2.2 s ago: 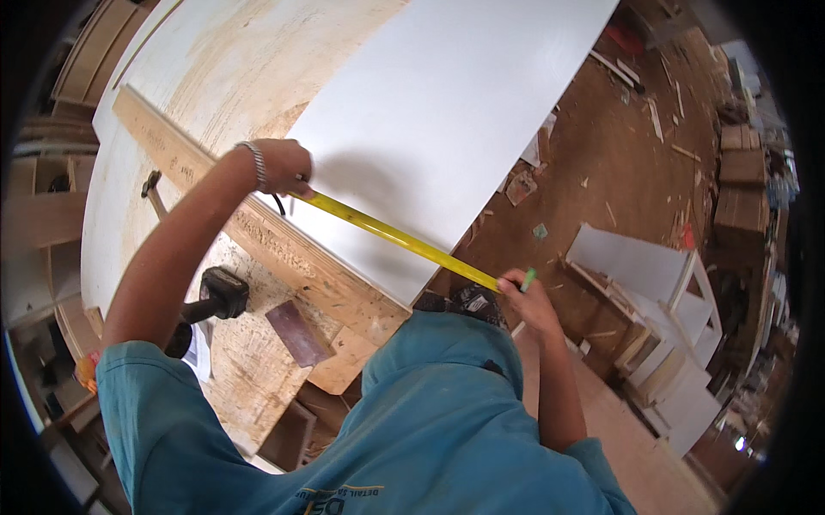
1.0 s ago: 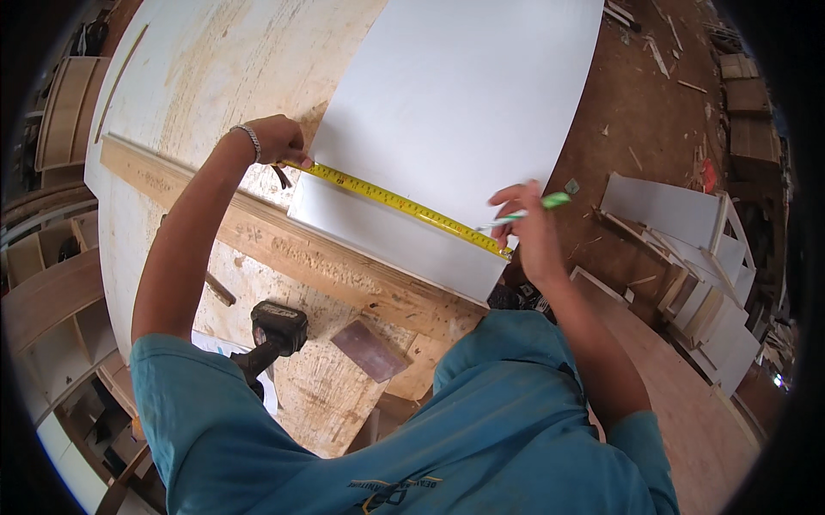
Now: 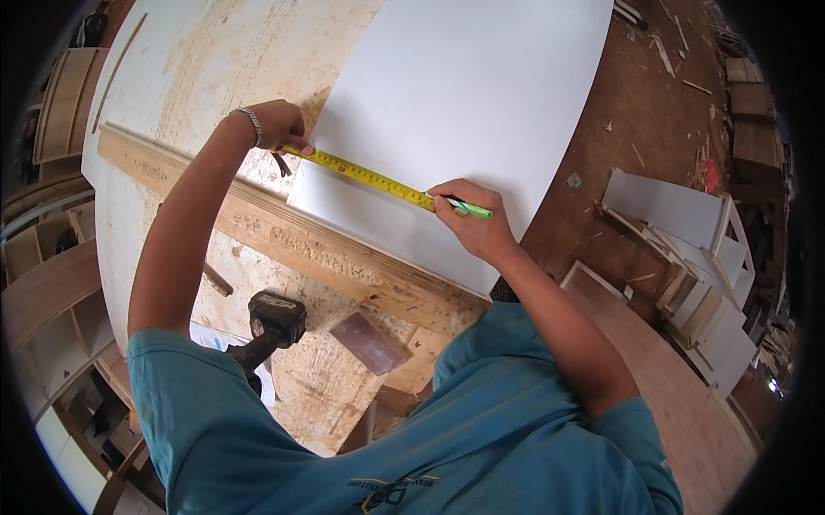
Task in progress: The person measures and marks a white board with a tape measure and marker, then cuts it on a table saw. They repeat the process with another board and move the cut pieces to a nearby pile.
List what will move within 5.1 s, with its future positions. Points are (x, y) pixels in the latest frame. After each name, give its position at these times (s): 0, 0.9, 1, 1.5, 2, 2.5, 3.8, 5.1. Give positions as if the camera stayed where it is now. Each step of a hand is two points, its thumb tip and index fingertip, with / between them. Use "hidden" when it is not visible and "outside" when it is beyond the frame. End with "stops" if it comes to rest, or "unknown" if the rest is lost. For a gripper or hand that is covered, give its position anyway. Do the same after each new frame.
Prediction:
yellow tape measure: (351, 171) (388, 185) (386, 186) (519, 134) (545, 383) (518, 381) (727, 304) (720, 296)
green marker: (464, 207) (540, 203) (568, 220) (595, 224) (601, 186) (553, 269) (685, 304) (683, 298)
left hand: (309, 154)/(286, 148) (308, 153)/(286, 147) (307, 153)/(285, 147) (419, 153)/(392, 141) (500, 338)/(483, 290) (472, 343)/(484, 336) (731, 197)/(728, 195) (719, 196)/(721, 199)
right hand: (438, 203)/(434, 195) (518, 187)/(504, 186) (552, 200)/(536, 202) (592, 211)/(570, 211) (591, 173)/(571, 186) (538, 293)/(520, 278) (686, 293)/(690, 292) (682, 290)/(688, 291)

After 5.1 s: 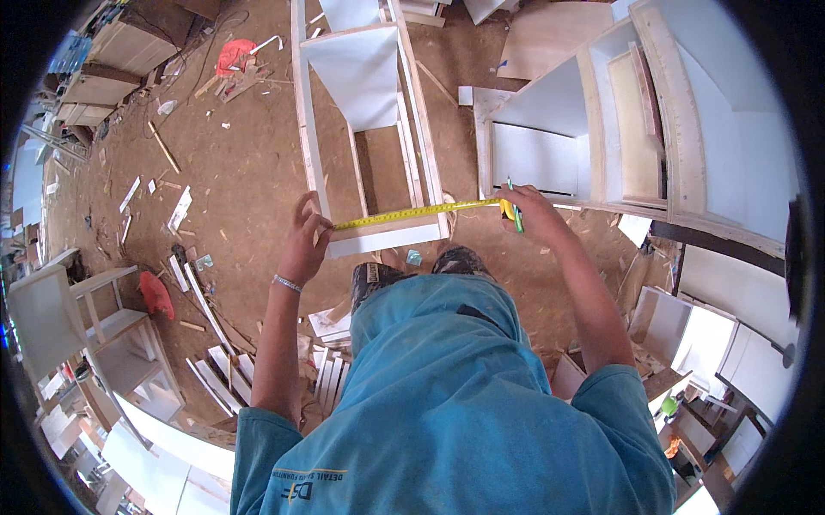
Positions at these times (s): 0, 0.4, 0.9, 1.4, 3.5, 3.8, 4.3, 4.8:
yellow tape measure: (507, 209) (464, 240) (487, 384) (586, 459) (617, 428) stops
green marker: (517, 214) (489, 239) (495, 353) (492, 404) hidden hidden hidden hidden
long white board: (174, 442) (174, 442) (174, 442) (174, 442) (174, 442) (415, 490) (398, 485) (409, 476)
left hand: (327, 233)/(326, 227) (387, 267)/(383, 257) (464, 373)/(480, 341) (575, 454)/(574, 448) outside (505, 471)/(520, 476) (512, 464)/(526, 469) (485, 459)/(499, 465)
right hand: (508, 224)/(499, 194) (471, 268)/(456, 212) (493, 377)/(459, 367) (508, 395)/(502, 388) (418, 472)/(414, 474) (376, 454)/(377, 470) (370, 451)/(371, 467) (368, 452)/(374, 471)

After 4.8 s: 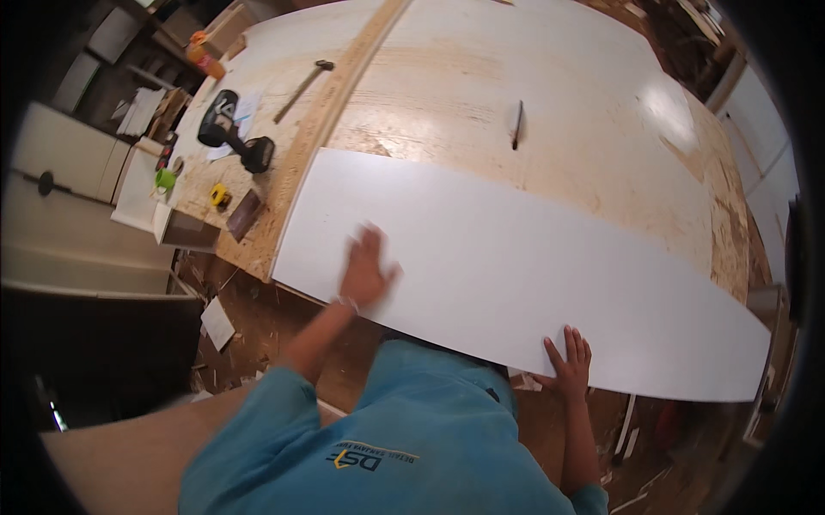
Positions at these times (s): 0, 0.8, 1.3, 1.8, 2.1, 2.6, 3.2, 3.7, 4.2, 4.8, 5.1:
long white board: (516, 270) (501, 268) (505, 268) (535, 276) (526, 257) (524, 246) (524, 245) (548, 243) (535, 240) (538, 252) (542, 252)
left hand: (390, 271)/(374, 240) (402, 349)/(396, 347) (352, 248)/(343, 224) (353, 237)/(340, 210) unknown
right hand: (533, 374)/(548, 339) (540, 374)/(553, 339) (536, 375)/(549, 339) (530, 368)/(547, 332) (536, 357)/(553, 318) (545, 343)/(564, 300) (544, 340)/(563, 299) (544, 325)/(565, 284) (570, 299)/(584, 270) (598, 188)/(600, 179) (598, 187)/(600, 183)

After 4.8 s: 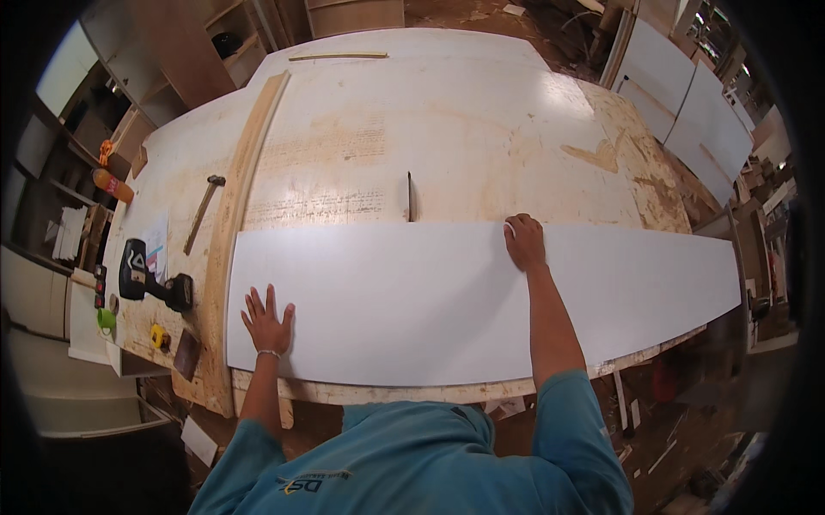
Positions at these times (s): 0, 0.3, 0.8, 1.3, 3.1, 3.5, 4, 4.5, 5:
long white board: (470, 304) (472, 307) (456, 315) (437, 322) (464, 307) (470, 301) (477, 287) (477, 266) (469, 247)
right hand: (508, 231)/(509, 220) (508, 231)/(510, 226) (510, 244)/(512, 233) (515, 394)/(520, 364) (526, 386)/(531, 351) (524, 379)/(530, 344) (523, 364)/(528, 328) (523, 341)/(525, 304) (524, 327)/(527, 288)

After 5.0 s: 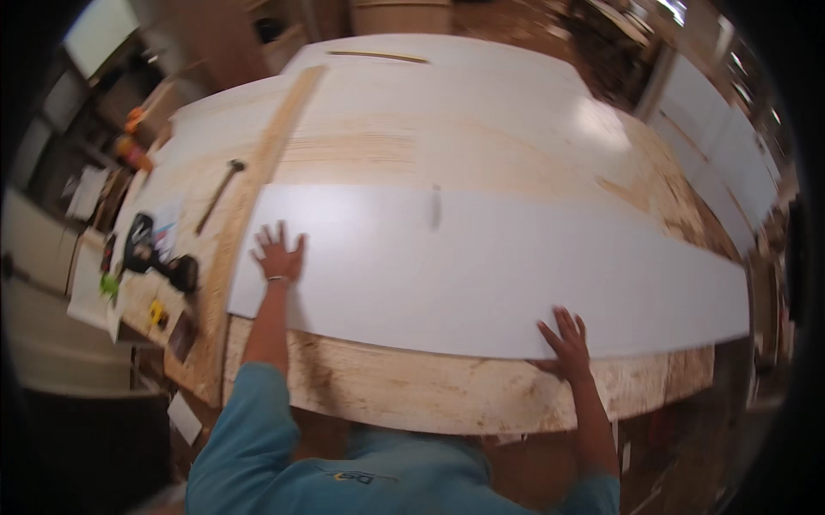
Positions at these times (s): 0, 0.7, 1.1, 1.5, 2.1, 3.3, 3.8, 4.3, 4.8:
long white board: (490, 273) (497, 271) (503, 258) (505, 237) (492, 218) hidden (498, 197) (494, 189) (493, 187)
left hand: (306, 238)/(281, 223) (326, 253)/(303, 230) unknown
right hand: (532, 364)/(542, 324) (520, 363)/(531, 323) (520, 346)/(531, 305) (523, 326)/(534, 285) (526, 310)/(535, 269) unknown

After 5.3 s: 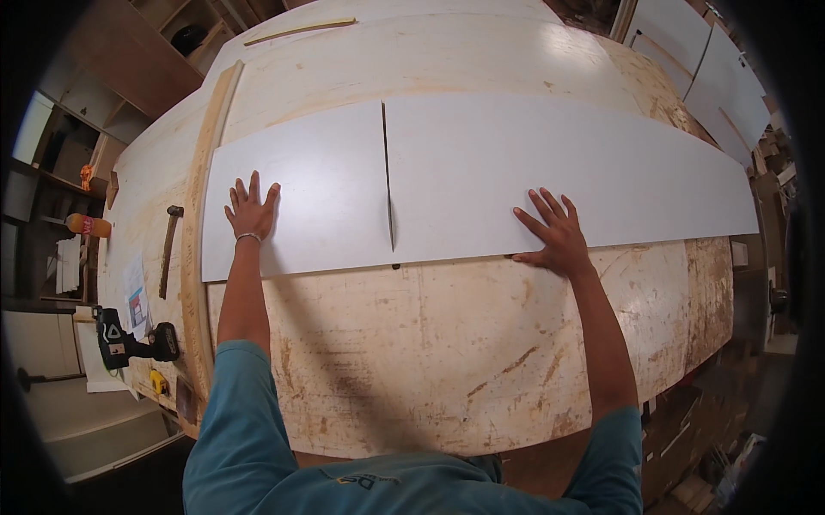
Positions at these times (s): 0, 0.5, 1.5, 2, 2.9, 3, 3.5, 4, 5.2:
long white board: (464, 178) (559, 173) (560, 131) (568, 141) (514, 136) (514, 136) (514, 136) hidden hidden
short white board piece: hidden hidden (309, 161) (315, 137) (311, 137) (314, 129) (197, 125) (254, 286) outside
right hand: (519, 258)/(519, 210) (519, 253)/(519, 205) (564, 216)/(565, 181) (581, 218)/(576, 181) (372, 106)/(403, 92) (377, 84)/(412, 73) (192, 41)/(205, 28) unknown

